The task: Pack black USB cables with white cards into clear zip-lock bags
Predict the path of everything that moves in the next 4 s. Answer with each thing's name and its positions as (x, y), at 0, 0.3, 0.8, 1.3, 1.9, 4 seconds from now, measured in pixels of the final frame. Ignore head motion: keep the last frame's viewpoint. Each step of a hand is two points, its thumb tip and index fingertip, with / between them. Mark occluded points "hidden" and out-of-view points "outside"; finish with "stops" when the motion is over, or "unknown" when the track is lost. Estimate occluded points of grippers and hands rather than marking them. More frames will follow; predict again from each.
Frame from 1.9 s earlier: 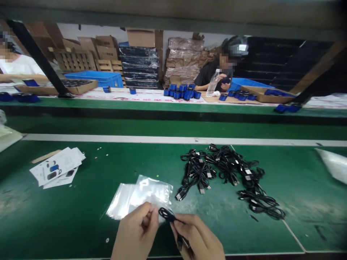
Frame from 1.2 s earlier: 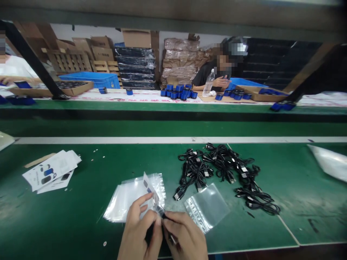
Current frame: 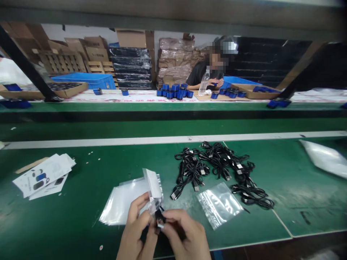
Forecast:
coiled black USB cable: (159, 217) (159, 215) (160, 217) (164, 210) (169, 218) hidden
clear zip-lock bag with white card: (153, 190) (147, 190) (148, 201) (151, 209) (155, 213) hidden
empty clear zip-lock bag: (220, 204) (220, 204) (220, 204) (220, 204) (220, 204) (162, 195)
left hand: (153, 215)/(160, 218) (152, 220)/(164, 216) (148, 212)/(137, 195) (145, 204)/(143, 206) (149, 211)/(145, 209) unknown
right hand: (162, 224)/(160, 218) (167, 215)/(157, 207) (167, 225)/(161, 235) (176, 211)/(167, 211) (176, 230)/(172, 220) (157, 208)/(149, 200)

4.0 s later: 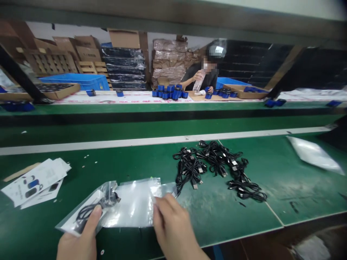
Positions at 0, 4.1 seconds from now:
right hand: (158, 208)/(150, 201) (165, 215)/(164, 225)

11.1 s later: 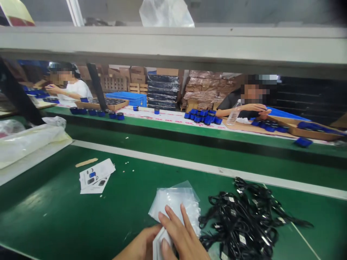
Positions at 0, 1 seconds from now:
stack of white cards: (161, 244) (168, 250)
left hand: outside/(178, 230) outside/(188, 242)
right hand: (162, 241)/(158, 218) (169, 240)/(161, 226)

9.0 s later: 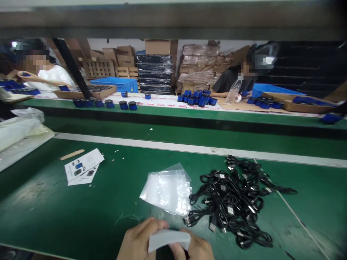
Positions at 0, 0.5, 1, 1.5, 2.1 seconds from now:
stack of clear zip-lock bags: (167, 190) (167, 190) (167, 190) (167, 190) (176, 192)
stack of white cards: (169, 240) (168, 233) (167, 226) (172, 215) (198, 168)

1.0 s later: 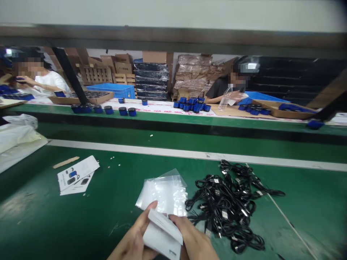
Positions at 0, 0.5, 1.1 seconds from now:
stack of clear zip-lock bags: (163, 194) (163, 194) (172, 198)
stack of white cards: (164, 233) (168, 222) (193, 174)
left hand: (142, 223)/(155, 201) (158, 215)/(156, 201) (172, 217)/(173, 183)
right hand: (180, 240)/(165, 215) (179, 233)/(172, 206) (187, 166)/(187, 167)

